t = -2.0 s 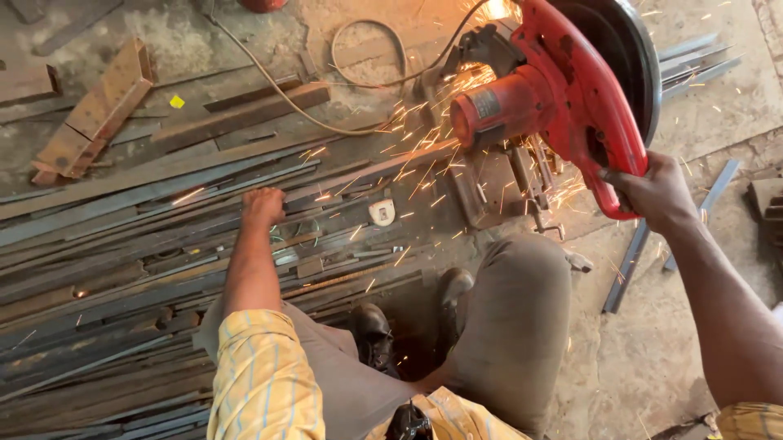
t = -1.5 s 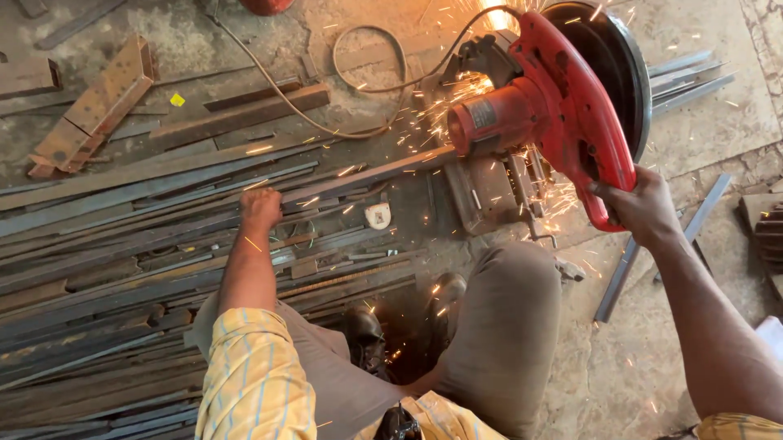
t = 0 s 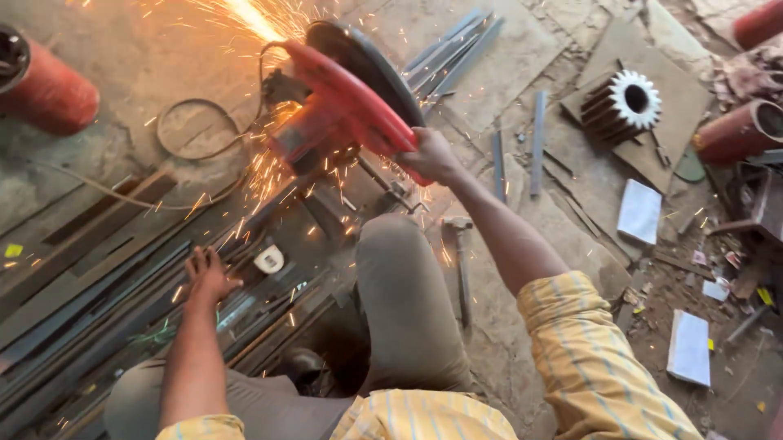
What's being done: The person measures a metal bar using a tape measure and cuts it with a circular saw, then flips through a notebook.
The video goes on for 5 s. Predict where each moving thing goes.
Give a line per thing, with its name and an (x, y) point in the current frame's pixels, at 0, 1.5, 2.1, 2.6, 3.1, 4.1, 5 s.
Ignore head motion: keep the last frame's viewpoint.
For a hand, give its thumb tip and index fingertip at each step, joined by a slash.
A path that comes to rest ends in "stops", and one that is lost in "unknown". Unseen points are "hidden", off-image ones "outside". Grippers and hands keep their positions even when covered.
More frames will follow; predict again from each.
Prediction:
red circular chop saw: (340, 108) hidden hidden hidden (294, 52) stops
long metal bar: (245, 232) (228, 246) (251, 222) stops
tape measure: (269, 259) (269, 259) (269, 259) (264, 257) (258, 255) (252, 293) (248, 305)
left hand: (245, 283)/(210, 240) (136, 316)/(135, 321) (255, 260)/(239, 239) (268, 271)/(267, 252) (248, 239)/(250, 231) (264, 273)/(252, 250) (269, 277)/(255, 254)

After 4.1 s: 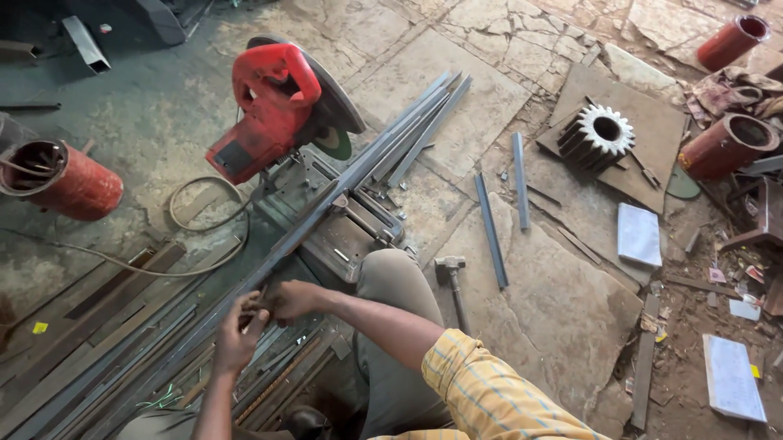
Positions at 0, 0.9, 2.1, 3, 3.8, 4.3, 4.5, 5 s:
tape measure: (251, 315) (251, 323) (225, 331) (234, 315) (233, 318) (239, 316) (233, 308) (213, 326)
left hand: (267, 310)/(257, 292) (273, 318)/(261, 299) (237, 326)/(232, 325) (246, 316)/(239, 322) (244, 313)/(242, 316) (247, 308)/(244, 310) (245, 303)/(236, 306) (228, 316)/(218, 320)
right hand: (269, 315)/(267, 315) (377, 175)/(369, 195) (404, 165)/(392, 177) (265, 310)/(272, 295) (271, 312)/(273, 296) (283, 310)/(286, 295) (285, 310)/(291, 296) (291, 320)/(290, 309)

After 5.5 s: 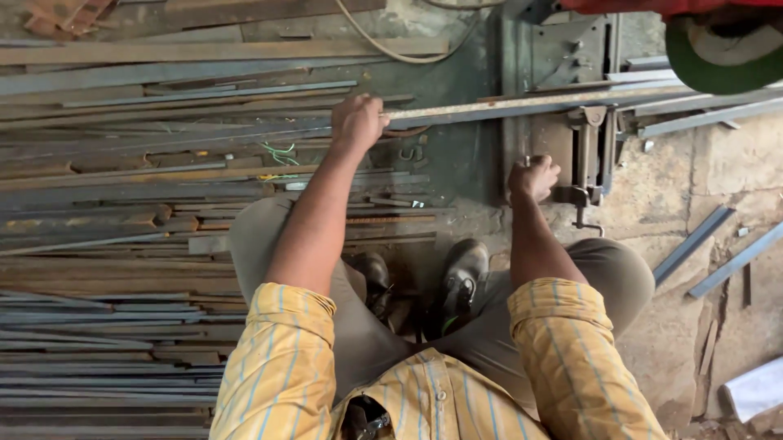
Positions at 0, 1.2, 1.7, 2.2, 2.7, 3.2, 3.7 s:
tape measure: (373, 117) (387, 125) (386, 122) (399, 110) (366, 106) (377, 114) (381, 118)
white chalk stick: (527, 160) (437, 118) (479, 134) (517, 149) (555, 164) stops
left hand: (388, 118)/(378, 111) (381, 116)/(379, 116) (394, 119)/(387, 113) (419, 111)/(411, 107) (390, 123)/(383, 111) (397, 142)/(394, 113) (412, 134)/(407, 107)
right hand: (522, 162)/(535, 159) (444, 126)/(444, 123) (474, 151)/(476, 149) (568, 121)/(591, 139) (743, 140)/(715, 129) (740, 116)/(704, 109) (532, 93)/(500, 109)

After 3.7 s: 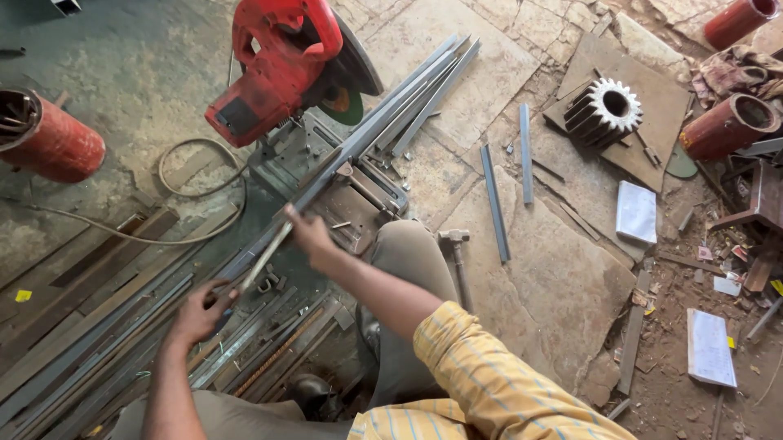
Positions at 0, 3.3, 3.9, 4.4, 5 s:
red circular chop saw: (281, 71) (326, 115) (354, 133) (357, 139) (362, 142)
long metal bar: (254, 248) (254, 273) stops
tape measure: (220, 302) (300, 317) stops
left hand: (235, 293)/(226, 281) (194, 349)/(184, 338) (196, 349)/(183, 340) (196, 349)/(183, 340) (199, 346)/(175, 331)
right hand: (286, 208)/(286, 229) (372, 87)/(375, 71) (409, 170)/(412, 159) (410, 176)/(414, 164) (413, 178)/(416, 165)

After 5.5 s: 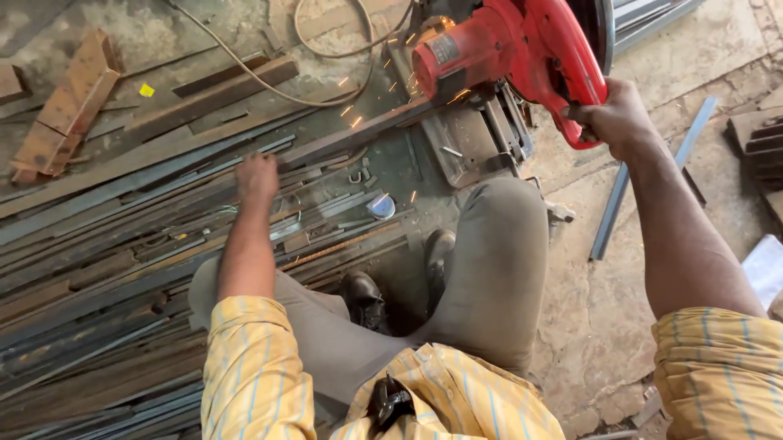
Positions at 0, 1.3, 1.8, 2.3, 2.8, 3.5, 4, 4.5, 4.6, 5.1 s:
red circular chop saw: (524, 46) (511, 37) (508, 42) (510, 41) (513, 39) (518, 39) (520, 35) (520, 38) (520, 38) (508, 43)
long metal bar: (336, 142) (335, 143) (332, 143) (334, 139) (337, 139) (335, 136) (337, 132) (337, 133) (337, 133) (312, 143)
left hand: (272, 176)/(270, 159) (282, 165)/(282, 165) (283, 159)/(279, 164) (279, 160)/(279, 162) (281, 160)/(280, 161) (281, 154)/(280, 158) (280, 153)/(279, 157) (282, 153)/(281, 156) (282, 153)/(281, 157) (273, 171)/(258, 168)
right hand: (564, 112)/(572, 96) (554, 126)/(554, 104) (549, 127)/(551, 103) (550, 131)/(553, 104) (550, 132)/(552, 110) (545, 130)/(551, 109) (545, 131)/(556, 104) (546, 133)/(549, 117) (545, 132)/(548, 114) (512, 129)/(513, 107)

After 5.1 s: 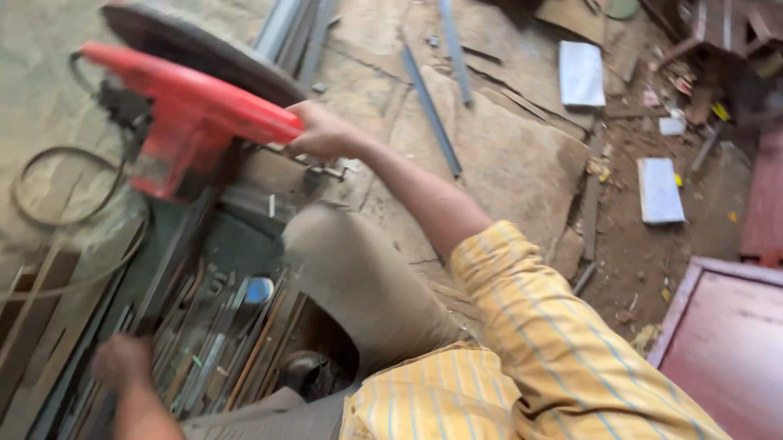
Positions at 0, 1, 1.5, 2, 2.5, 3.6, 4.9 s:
red circular chop saw: (196, 104) (258, 117) (120, 91) stops
long metal bar: (171, 271) (164, 254) stops
white notebook: (659, 189) (659, 189) (659, 189) (659, 189) (659, 189) (640, 194) (486, 118)
left hand: (147, 332)/(130, 341) (199, 304)/(167, 309) (128, 332)/(104, 338) (127, 395)/(124, 390) (130, 391)/(121, 382) (130, 389)/(122, 382) (181, 306)/(164, 295)
right hand: (290, 153)/(279, 132) (252, 154)/(247, 132) (473, 116)/(476, 102) (621, 163)/(672, 178) (602, 147)/(645, 166) (626, 156)/(623, 170) (463, 112)/(448, 122)

